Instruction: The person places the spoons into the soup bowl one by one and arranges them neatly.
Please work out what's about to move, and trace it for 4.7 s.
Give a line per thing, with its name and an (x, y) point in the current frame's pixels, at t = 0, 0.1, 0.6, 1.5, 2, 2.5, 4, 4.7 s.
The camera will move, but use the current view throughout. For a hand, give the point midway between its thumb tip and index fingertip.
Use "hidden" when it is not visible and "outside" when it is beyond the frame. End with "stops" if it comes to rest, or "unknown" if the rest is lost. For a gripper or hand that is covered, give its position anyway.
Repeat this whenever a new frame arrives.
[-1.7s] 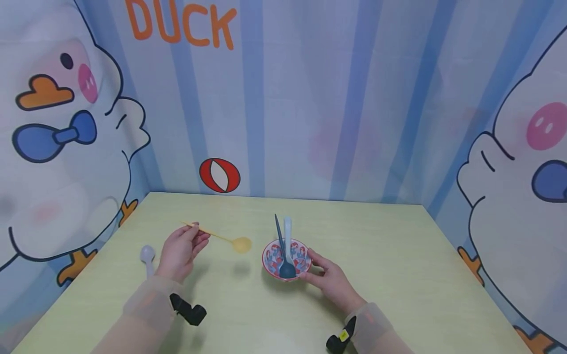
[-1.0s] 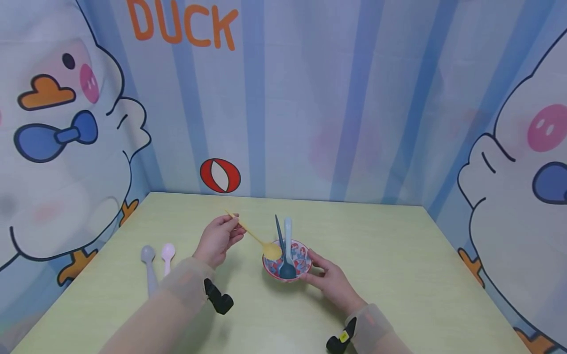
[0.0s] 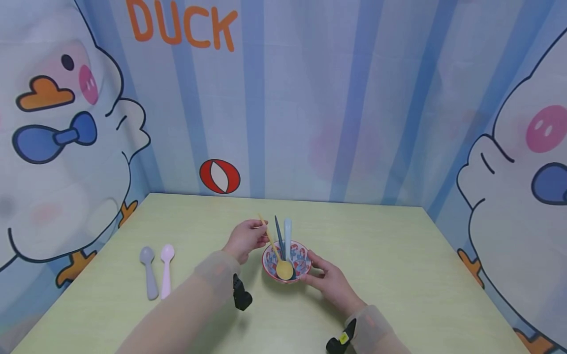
left hand: (268, 221) (269, 222) (270, 222) (273, 226) (275, 228) (269, 228) (204, 241) (183, 250)

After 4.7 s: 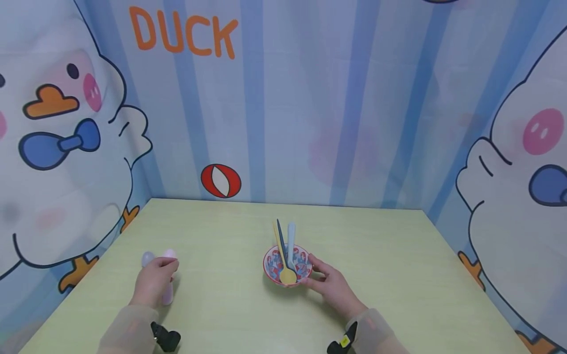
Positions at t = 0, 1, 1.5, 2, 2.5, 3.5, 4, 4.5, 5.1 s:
pink plastic spoon: (170, 278) (167, 276) (167, 278) (170, 276) (176, 274) (181, 266) (181, 262) (182, 258) (187, 256)
left hand: (185, 254) (178, 272) (177, 282) (178, 281) (178, 284) (180, 270) (179, 263) (179, 257) (181, 254)

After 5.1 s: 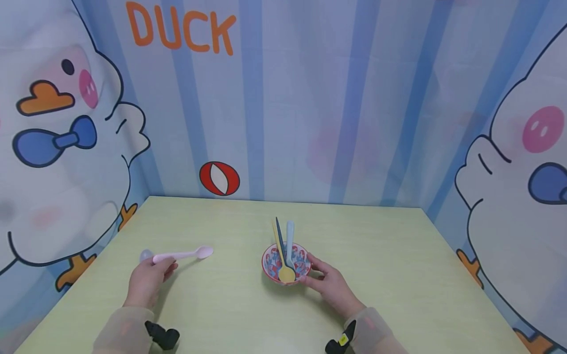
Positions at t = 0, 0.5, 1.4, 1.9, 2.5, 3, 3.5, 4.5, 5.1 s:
pink plastic spoon: (183, 256) (186, 254) (215, 245) (231, 242) (248, 243) (262, 245) (270, 250) (274, 254) (278, 254)
left hand: (179, 252) (181, 244) (205, 231) (221, 227) (239, 225) (254, 227) (264, 231) (266, 232) (270, 233)

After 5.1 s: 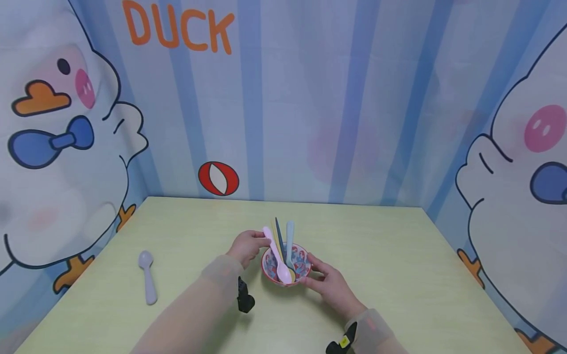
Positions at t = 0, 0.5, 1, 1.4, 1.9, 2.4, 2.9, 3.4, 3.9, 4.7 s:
left hand: (269, 233) (271, 234) (272, 234) (269, 232) (258, 232) (244, 233) (228, 236) (208, 241) (189, 247) (166, 255)

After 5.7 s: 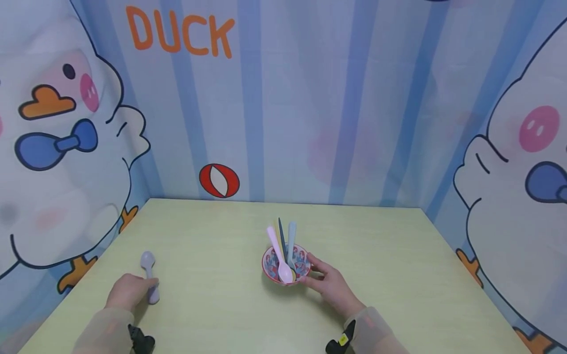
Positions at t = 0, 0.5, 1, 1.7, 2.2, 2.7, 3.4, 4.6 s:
gray plastic spoon: (150, 275) hidden hidden (168, 264) (184, 255) (194, 250) (203, 245) (210, 246)

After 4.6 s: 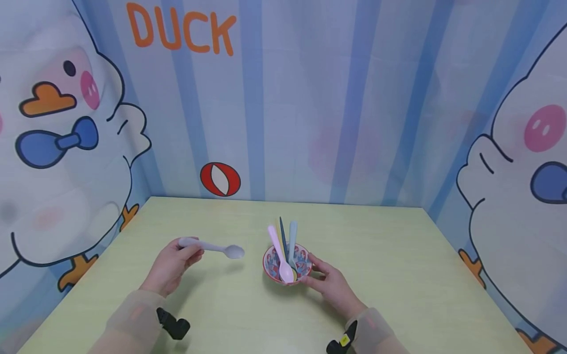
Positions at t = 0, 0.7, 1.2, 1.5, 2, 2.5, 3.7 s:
gray plastic spoon: (212, 247) (224, 243) (242, 241) (250, 241) (264, 245) (268, 249) (275, 255)
left hand: (205, 235) (214, 227) (231, 222) (238, 222) (252, 224) (258, 228) (266, 235)

